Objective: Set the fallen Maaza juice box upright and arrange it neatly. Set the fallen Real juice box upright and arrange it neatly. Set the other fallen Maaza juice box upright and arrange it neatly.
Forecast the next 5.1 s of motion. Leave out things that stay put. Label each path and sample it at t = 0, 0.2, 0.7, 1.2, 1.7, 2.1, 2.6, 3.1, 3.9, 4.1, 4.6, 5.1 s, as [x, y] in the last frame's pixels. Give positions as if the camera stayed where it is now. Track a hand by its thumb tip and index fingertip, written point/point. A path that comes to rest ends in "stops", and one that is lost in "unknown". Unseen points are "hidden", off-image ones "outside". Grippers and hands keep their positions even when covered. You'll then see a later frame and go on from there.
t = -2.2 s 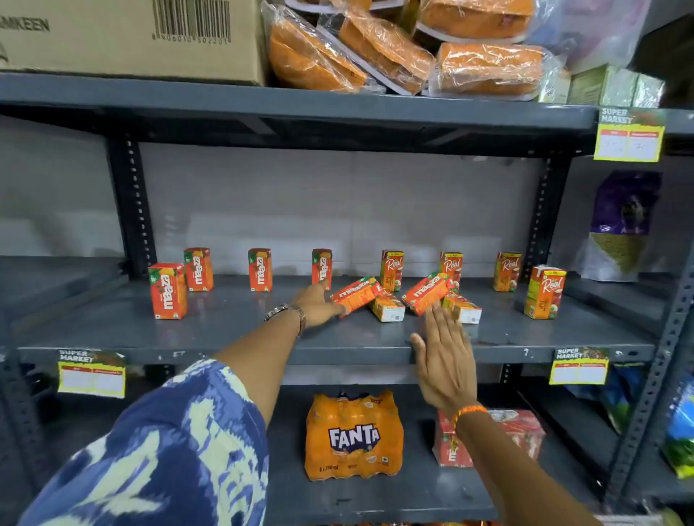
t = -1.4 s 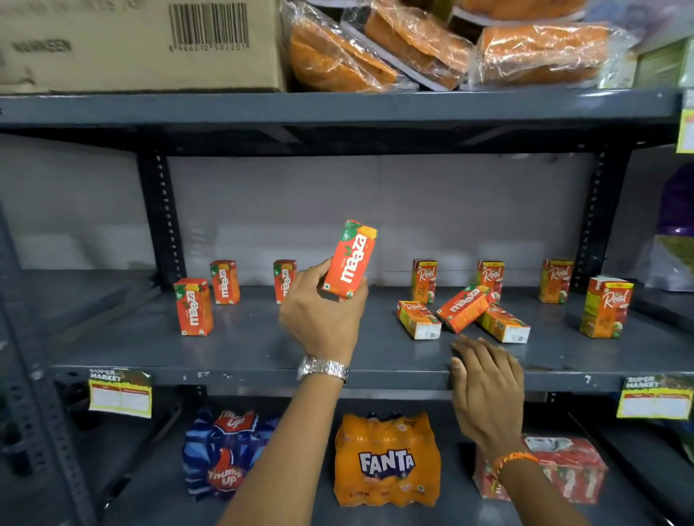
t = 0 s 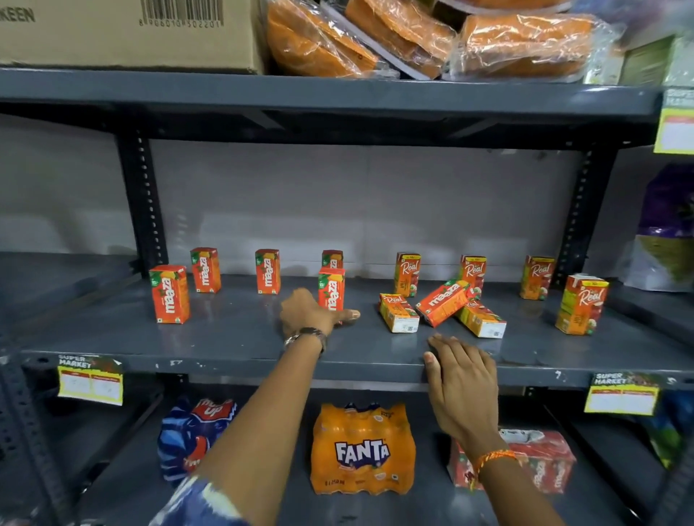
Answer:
orange Real juice box: [399, 312] [399, 312] [387, 306] [413, 285] [434, 292] [524, 268] [504, 293] stops
orange Maaza juice box: [445, 303] [445, 303] [445, 303] [445, 303] [445, 303] [445, 303] [445, 303] [447, 298] [437, 275] [445, 284] [407, 272] [253, 295]
left hand: [353, 308]/[318, 311] [341, 334]/[312, 328] [339, 359]/[314, 343] [341, 360]/[315, 346] [342, 362]/[317, 346] [334, 354]/[316, 344] [327, 350]/[317, 346] [326, 349]/[316, 344] [327, 351]/[315, 343] [326, 352]/[316, 344] [286, 356]/[278, 341] [214, 366]/[210, 344]
right hand: [432, 353]/[433, 345] [428, 330]/[434, 349] [388, 309]/[407, 317] [419, 300]/[415, 300] [432, 322]/[440, 301] [515, 291]/[518, 275] [508, 314]/[517, 309] [425, 302]/[437, 312] [433, 308]/[444, 286] [443, 321]/[455, 287] [404, 309]/[410, 281] [261, 321]/[262, 301]

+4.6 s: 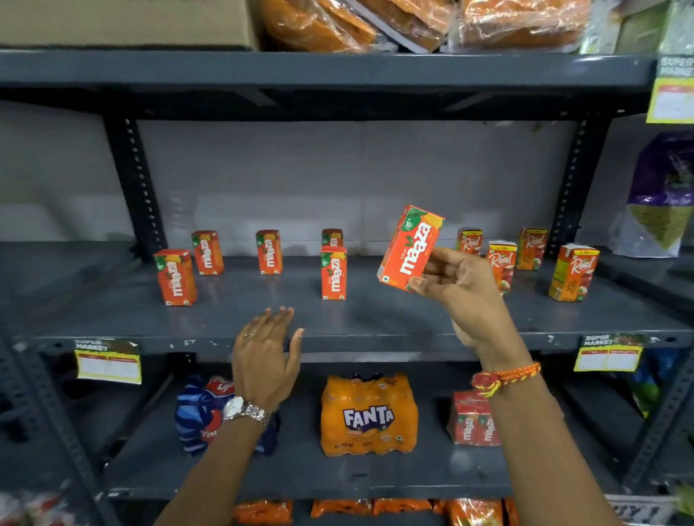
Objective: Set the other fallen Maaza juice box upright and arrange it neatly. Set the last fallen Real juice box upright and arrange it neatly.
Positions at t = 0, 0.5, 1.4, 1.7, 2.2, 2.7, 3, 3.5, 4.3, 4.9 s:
orange Real juice box: [501, 266] [501, 266] [501, 266] [501, 266] [501, 266] [501, 266] [501, 266] [501, 265] [490, 272] [491, 278]
orange Maaza juice box: [410, 247] [258, 275] [253, 279] stops
orange Real juice box: [479, 290] [479, 290] [479, 290] [467, 287] [453, 254] [459, 251] [428, 265] [427, 275] [425, 274] [420, 278]
left hand: [295, 331]/[286, 318] [227, 344]/[220, 324] [264, 342]/[244, 318] [347, 346]/[329, 319] [342, 344]/[334, 322] [343, 343]/[335, 323] [343, 342]/[335, 322] [387, 308]/[371, 296] [427, 296]/[411, 287] [427, 296]/[412, 286]
right hand: [409, 283]/[413, 256] [269, 299]/[268, 281] [483, 267]/[493, 282] [475, 287]/[489, 295] [453, 277]/[455, 271] [452, 278]/[458, 262] [426, 291]/[433, 275] [482, 289]/[499, 276] [502, 288]/[496, 276] [502, 289]/[497, 280]

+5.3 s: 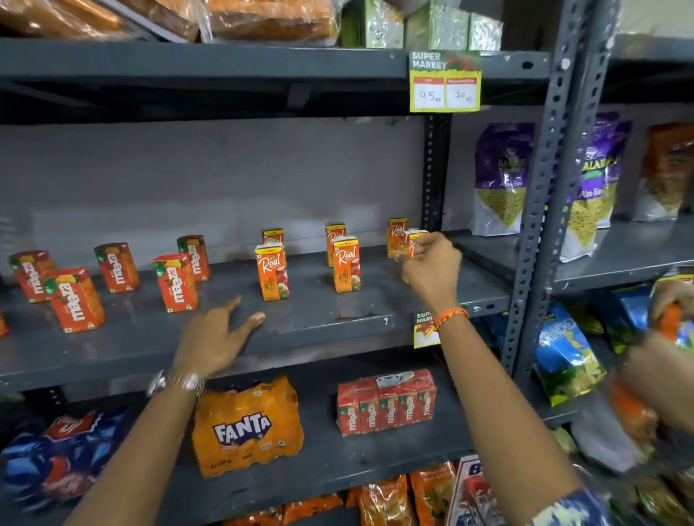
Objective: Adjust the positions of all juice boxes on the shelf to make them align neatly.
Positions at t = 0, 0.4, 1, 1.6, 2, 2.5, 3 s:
orange Maaza juice box: [74, 300] [74, 300] [74, 300] [76, 297] [88, 293] [79, 293] [79, 293]
orange Maaza juice box: [3, 324] [3, 324] [3, 324] [3, 324] [3, 324] [3, 324] outside
left hand: [262, 316]/[239, 300] [269, 340]/[242, 316] [168, 354]/[174, 340] [84, 326]/[78, 310] [91, 319]/[85, 308] [51, 328]/[36, 310] [7, 321]/outside
right hand: [394, 256]/[414, 248] [400, 273]/[420, 269] [364, 263]/[395, 251] [166, 310]/[191, 287] [174, 306]/[191, 288] [180, 315]/[210, 295] [176, 350]/[205, 330]

